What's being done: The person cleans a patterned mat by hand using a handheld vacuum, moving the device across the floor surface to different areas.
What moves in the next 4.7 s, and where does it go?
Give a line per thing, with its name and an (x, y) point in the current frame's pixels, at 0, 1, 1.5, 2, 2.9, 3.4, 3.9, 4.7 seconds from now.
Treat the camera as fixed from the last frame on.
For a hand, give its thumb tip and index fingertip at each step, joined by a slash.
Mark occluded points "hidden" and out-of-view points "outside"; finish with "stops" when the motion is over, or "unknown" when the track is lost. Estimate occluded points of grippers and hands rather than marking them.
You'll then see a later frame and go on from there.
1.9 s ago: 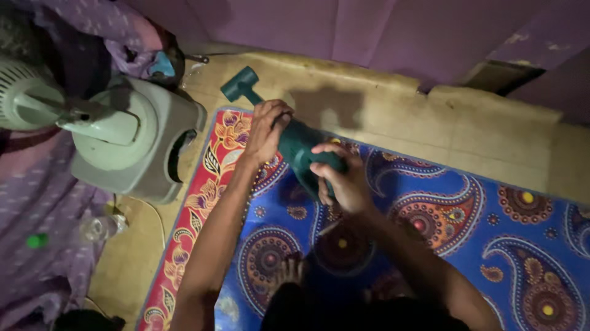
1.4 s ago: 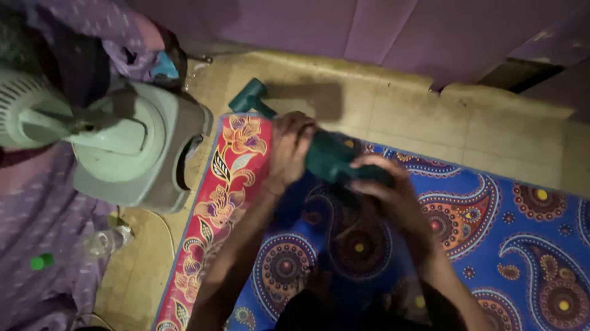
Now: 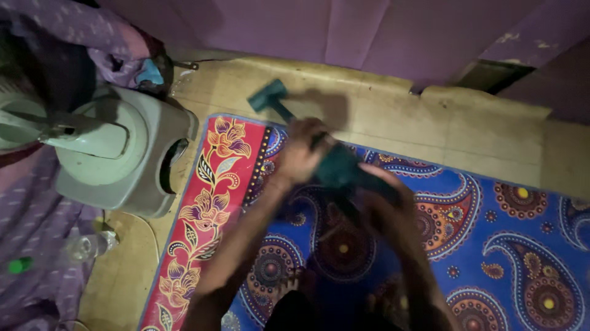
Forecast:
dark green handheld vacuum: (334, 164) (355, 186) (328, 163) (340, 176) (363, 189) (375, 189) (436, 249) (419, 238)
left hand: (331, 144)/(326, 133) (350, 161)/(348, 147) (319, 134)/(303, 118) (334, 143)/(320, 130) (356, 158)/(351, 145) (378, 170)/(359, 141) (440, 227)/(417, 191) (424, 221)/(408, 183)
right hand: (364, 196)/(362, 171) (385, 251)/(389, 206) (352, 213)/(361, 175) (357, 230)/(371, 191) (376, 232)/(391, 199) (387, 230)/(399, 199) (461, 304)/(473, 271) (425, 291)/(450, 265)

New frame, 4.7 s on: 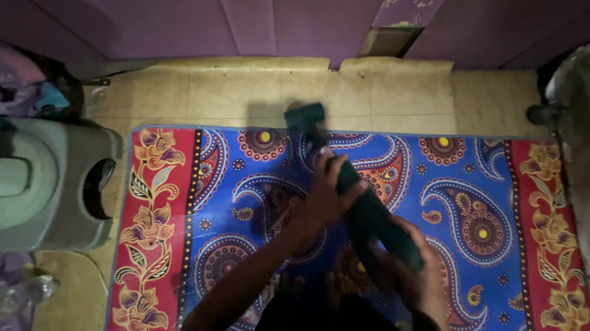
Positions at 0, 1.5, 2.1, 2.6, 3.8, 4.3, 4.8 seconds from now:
dark green handheld vacuum: (361, 204) (401, 234) (410, 193) (426, 190) (328, 159) (318, 178) (319, 235)
left hand: (363, 187)/(342, 155) (413, 220)/(393, 179) (417, 171)/(403, 138) (434, 169)/(427, 140) (323, 141)/(302, 120) (315, 158)/(284, 134) (317, 227)/(287, 193)
right hand: (375, 251)/(392, 220) (421, 293)/(437, 259) (421, 238)/(438, 209) (440, 230)/(452, 204) (348, 199)/(352, 168) (355, 212)/(351, 185) (351, 252)/(348, 255)

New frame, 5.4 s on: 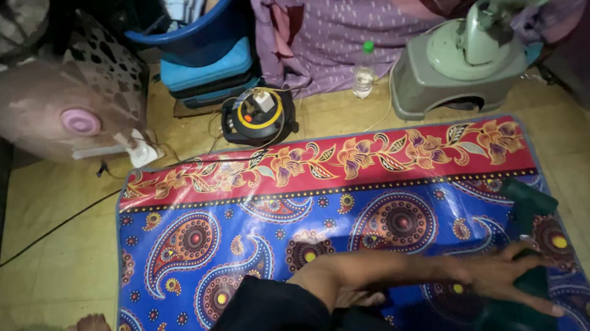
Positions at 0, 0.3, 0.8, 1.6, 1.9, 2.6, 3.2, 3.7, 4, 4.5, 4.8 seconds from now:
dark green handheld vacuum: (532, 280) (528, 280) (546, 250) (527, 233) (516, 260) (499, 230) (505, 206) (460, 240) (483, 275) (447, 231) (521, 287)
left hand: (546, 312)/(553, 262) (553, 280)/(556, 229) (570, 248)/(560, 197) (539, 226)/(525, 187) (529, 238)/(515, 210) (502, 199)/(500, 199) (505, 173)/(508, 177) (446, 207)/(450, 206) (458, 234)/(460, 231) (430, 198)/(404, 182) (507, 247)/(489, 228)
right hand: (544, 298)/(552, 292) (539, 304)/(555, 298) (544, 290)/(568, 283) (533, 273)/(551, 252) outside/(546, 308) (493, 291)/(509, 271) (499, 260)/(517, 238) (474, 306)/(482, 279) outside/(518, 319) (466, 291)/(471, 269) outside

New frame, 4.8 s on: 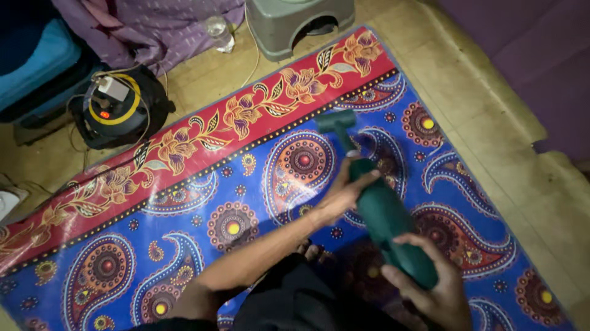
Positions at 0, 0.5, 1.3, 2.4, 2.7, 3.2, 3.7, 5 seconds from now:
dark green handheld vacuum: (379, 204) (368, 158) (389, 108) (407, 86) (420, 35) (451, 143) (452, 133) (472, 176)
left hand: (371, 171)/(362, 157) (366, 132)/(361, 120) (397, 89)/(390, 80) (415, 69)/(410, 48) (425, 20)/(420, 3) (458, 121)/(447, 105) (454, 115)/(449, 98) (488, 169)/(493, 151)
right hand: (387, 270)/(395, 241) (364, 209)/(372, 190) (378, 150)/(392, 131) (386, 122)/(407, 99) (400, 72)/(419, 46) (440, 187)/(463, 165) (441, 164)/(464, 141) (440, 192)/(463, 190)

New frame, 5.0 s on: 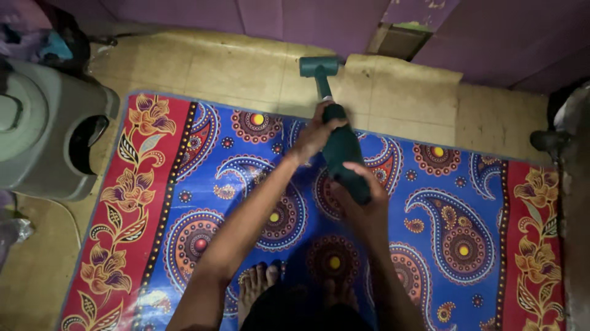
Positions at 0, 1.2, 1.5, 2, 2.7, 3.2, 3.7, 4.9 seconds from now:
dark green handheld vacuum: (339, 143) (409, 228) (392, 172) (419, 226) (431, 205) (444, 169) (467, 242) (502, 160)
left hand: (343, 122)/(333, 104) (408, 201)/(396, 177) (386, 146)/(382, 130) (417, 195)/(410, 173) (428, 179)/(426, 162) (446, 142)/(442, 126) (462, 216)/(450, 189) (505, 141)/(503, 115)
right hand: (335, 187)/(345, 168) (411, 289)/(423, 263) (385, 215)/(395, 196) (414, 280)/(425, 255) (425, 253)/(441, 233) (438, 209)/(456, 191) (467, 302)/(484, 285) (493, 200)/(512, 188)

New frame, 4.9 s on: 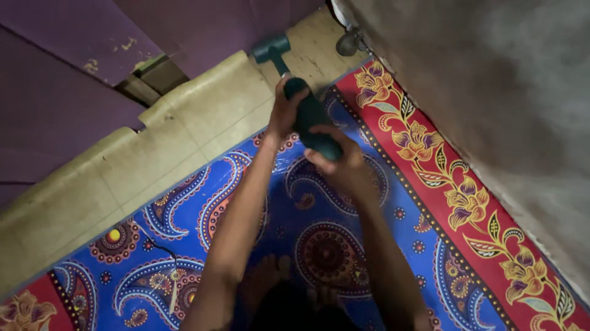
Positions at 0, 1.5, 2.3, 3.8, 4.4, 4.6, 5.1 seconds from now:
dark green handheld vacuum: (307, 112) (334, 114) (327, 142) (261, 197) (223, 190) (255, 222) (199, 202)
left hand: (307, 91)/(292, 74) (335, 94)/(322, 76) (323, 124)/(308, 110) (253, 180)/(231, 167) (211, 168)/(191, 158) (242, 203)/(218, 193) (190, 183)/(167, 174)
right hand: (308, 155)/(316, 133) (326, 153)/(337, 133) (335, 191)/(337, 165) (279, 255)/(274, 222) (244, 243)/(237, 216) (280, 277)/(270, 248) (215, 244)/(210, 221)

